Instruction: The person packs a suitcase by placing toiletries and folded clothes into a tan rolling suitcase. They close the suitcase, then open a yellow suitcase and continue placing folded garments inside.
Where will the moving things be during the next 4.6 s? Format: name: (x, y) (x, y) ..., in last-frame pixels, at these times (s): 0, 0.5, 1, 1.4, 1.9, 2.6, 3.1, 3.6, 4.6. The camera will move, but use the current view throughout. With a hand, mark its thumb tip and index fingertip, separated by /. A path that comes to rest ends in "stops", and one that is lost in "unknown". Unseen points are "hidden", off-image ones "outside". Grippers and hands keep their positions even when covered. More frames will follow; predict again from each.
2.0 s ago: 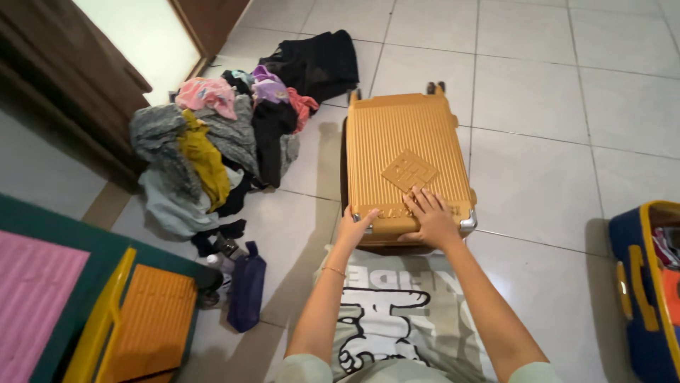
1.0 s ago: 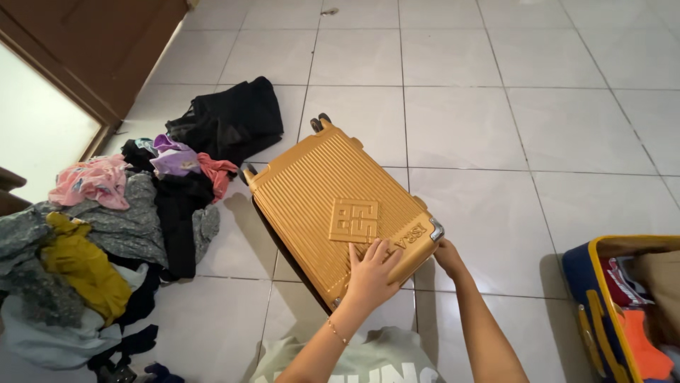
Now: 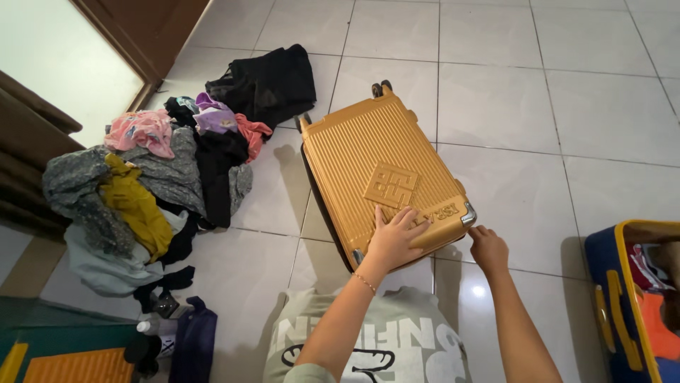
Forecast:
tan hard-shell rolling suitcase: (382, 179) (372, 186) (371, 186) (375, 187) (380, 191) (390, 196) (401, 189) (407, 197) (427, 210)
left hand: (421, 250)/(428, 221) (469, 236)/(472, 215) (455, 239)/(460, 229) (444, 246)/(451, 216) (365, 241)/(350, 214) (414, 283)/(415, 257) (446, 277)/(444, 250) (491, 282)/(483, 250) (358, 214)/(338, 192)
right hand: (478, 237)/(468, 229) (472, 243)/(465, 240) (470, 256)/(462, 250) (447, 273)/(442, 267) (393, 288)/(392, 283) (470, 262)/(462, 257) (476, 280)/(468, 276) (500, 300)/(491, 294) (427, 277)/(435, 277)

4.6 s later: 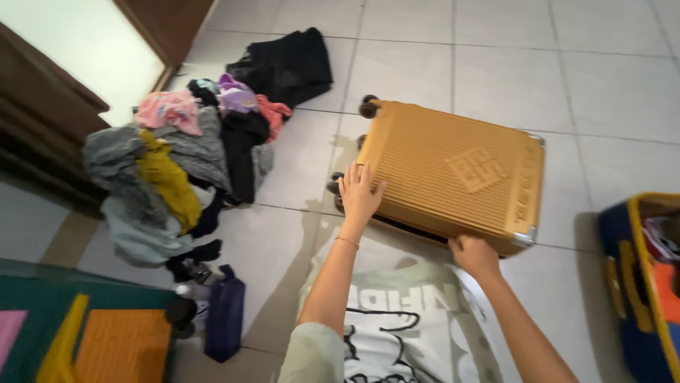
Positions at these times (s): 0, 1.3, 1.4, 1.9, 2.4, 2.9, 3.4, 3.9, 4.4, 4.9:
tan hard-shell rolling suitcase: (450, 178) (434, 166) (431, 166) (433, 152) (423, 148) (426, 147) (429, 149) (432, 156) (425, 148) (425, 147)
left hand: (385, 181)/(366, 161) (345, 191)/(352, 189) (314, 173)/(320, 169) (338, 163)/(345, 158) (345, 157)/(345, 154) (335, 178)/(336, 173) (352, 207)/(353, 199) (354, 218)/(356, 212) (356, 225)/(355, 217) (343, 221)/(346, 213)
right hand: (448, 242)/(456, 243) (380, 217)/(389, 183) (376, 227)/(383, 188) (372, 204)/(371, 160) (368, 196)/(370, 152) (360, 182)/(369, 150) (357, 180)/(368, 150) (405, 254)/(388, 216) (388, 238)/(373, 209) (384, 235)/(374, 211)

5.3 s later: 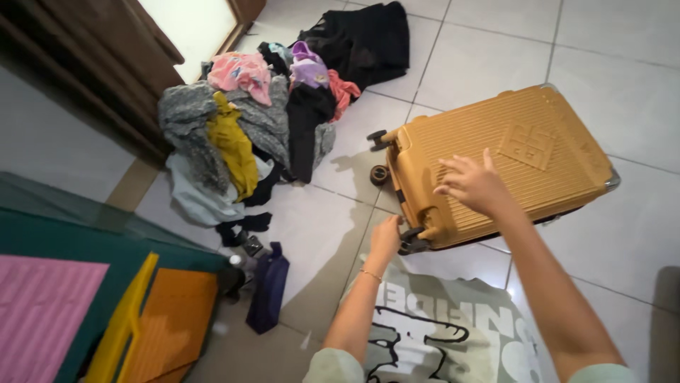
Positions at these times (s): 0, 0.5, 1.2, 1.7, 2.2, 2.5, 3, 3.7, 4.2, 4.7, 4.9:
tan hard-shell rolling suitcase: (497, 165) (488, 166) (500, 167) (495, 166) (493, 170) (489, 173) (500, 180) (500, 175) (497, 176) (499, 177) (512, 168)
left hand: (397, 227)/(401, 221) (406, 235)/(406, 227) (410, 248)/(409, 249) (417, 254)/(417, 251) (416, 238)/(420, 219) (405, 232)/(412, 223) (451, 240)/(457, 210) (482, 231)/(494, 199) (481, 231)/(493, 199) (438, 239)/(413, 180) (434, 237)/(431, 179)
right hand: (441, 195)/(447, 189) (438, 239)/(431, 202) (433, 230)/(427, 194) (417, 238)/(416, 246) (429, 248)/(426, 246) (483, 248)/(478, 243) (483, 247)/(484, 245) (527, 237)/(525, 240) (476, 250)/(473, 247) (488, 232)/(496, 203) (490, 232)/(505, 199)

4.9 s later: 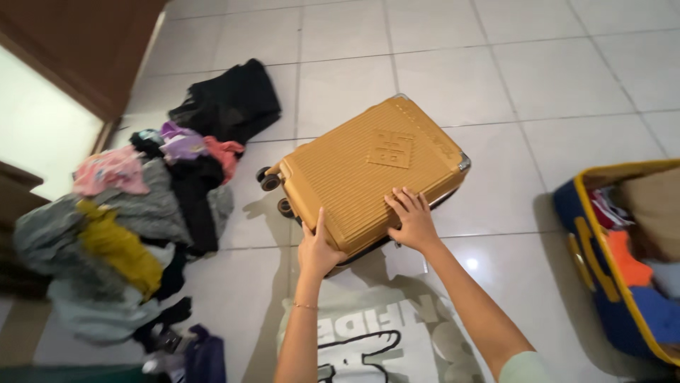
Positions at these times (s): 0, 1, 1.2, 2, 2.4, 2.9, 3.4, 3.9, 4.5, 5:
tan hard-shell rolling suitcase: (370, 176) (475, 129) (495, 121) (512, 115) (555, 105) (608, 94) (502, 130) stops
open blue and yellow suitcase: (627, 261) (627, 261) (627, 261) (627, 261) (627, 261) (627, 261) outside outside (546, 214) (546, 214)
left hand: (345, 256)/(319, 206) (442, 200)/(430, 151) (454, 189)/(445, 143) (428, 217)/(423, 194) (418, 227)/(416, 209) (421, 236)/(419, 219) (434, 236)/(434, 219) (436, 251)/(435, 233) (403, 253)/(398, 235) (279, 278)/(263, 267)
right hand: (390, 231)/(387, 198) (479, 182)/(497, 149) (492, 174)/(513, 141) (453, 171)/(446, 145) (493, 157)/(485, 132) (534, 152)/(549, 120) (562, 233)/(571, 237) (531, 245)/(538, 246) (501, 246)/(523, 229) (371, 245)/(377, 225)

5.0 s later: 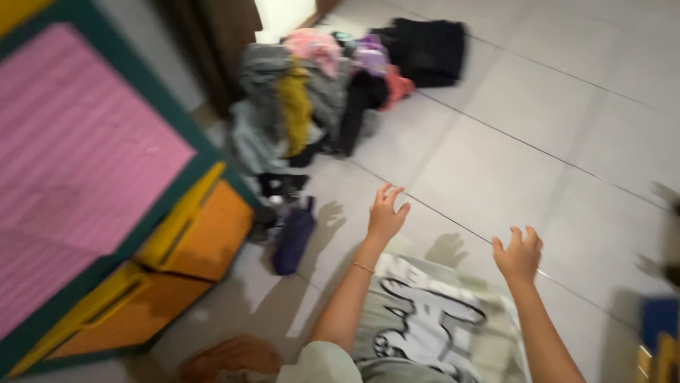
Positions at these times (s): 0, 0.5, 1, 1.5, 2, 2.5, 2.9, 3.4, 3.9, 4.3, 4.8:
loose black garment: (359, 106) (359, 106) (372, 84) (485, 148) (502, 170) (524, 221) (499, 224) (496, 220) (496, 226) (496, 217) (493, 220)
coral pink garment: (396, 85) (396, 85) (396, 85) (396, 85) (396, 85) (396, 85) (396, 85) (396, 85) (396, 85) (452, 172) (321, 64)
lilac garment: (370, 54) (370, 54) (370, 54) (370, 54) (370, 54) (370, 54) (370, 54) (370, 54) (370, 54) (428, 140) (319, 96)
left hand: (409, 205)/(403, 189) (368, 160)/(364, 145) (377, 112)/(377, 109) (506, 121)/(509, 112) (503, 86)/(508, 68) (477, 188)/(478, 186) (432, 197)/(432, 195) (482, 226)/(479, 217) (451, 171)/(440, 139) (437, 164)/(431, 158) (378, 100)/(347, 84)
right hand: (495, 238)/(513, 226) (422, 202)/(429, 188) (450, 206)/(457, 197) (458, 210)/(490, 189) (665, 168)/(655, 161) (604, 238)/(620, 238) (488, 263)/(512, 228) (518, 239)/(520, 236) (498, 247)/(508, 217) (485, 240)/(500, 216) (505, 210)/(501, 218)

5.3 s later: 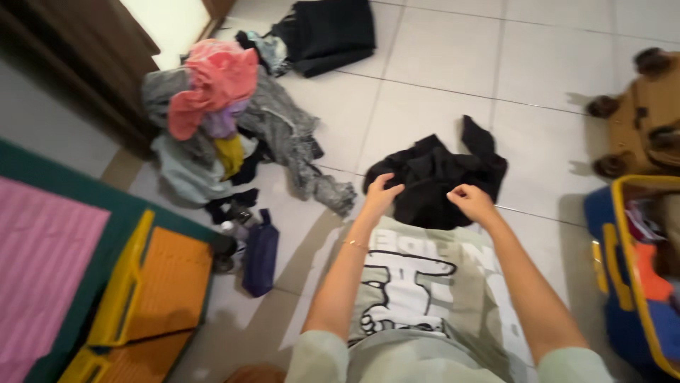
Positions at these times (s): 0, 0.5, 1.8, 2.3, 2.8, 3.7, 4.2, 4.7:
open blue and yellow suitcase: (640, 274) (640, 274) (640, 274) (640, 274) (640, 274) outside outside outside
loose black garment: (436, 183) (442, 184) (482, 203) (543, 193) (484, 208) (501, 183) stops
left hand: (401, 187)/(391, 175) (408, 184)/(400, 174) (450, 173)/(457, 127) (491, 128)/(510, 103) (502, 176)/(505, 147) (613, 294)/(611, 290) (598, 290)/(584, 280) (586, 278)/(575, 267)
right hand: (448, 195)/(454, 192) (482, 186)/(504, 185) (549, 180)/(563, 175) (668, 195)/outside (569, 213)/(571, 209) (619, 313)/(613, 321) (604, 310)/(598, 316) outside

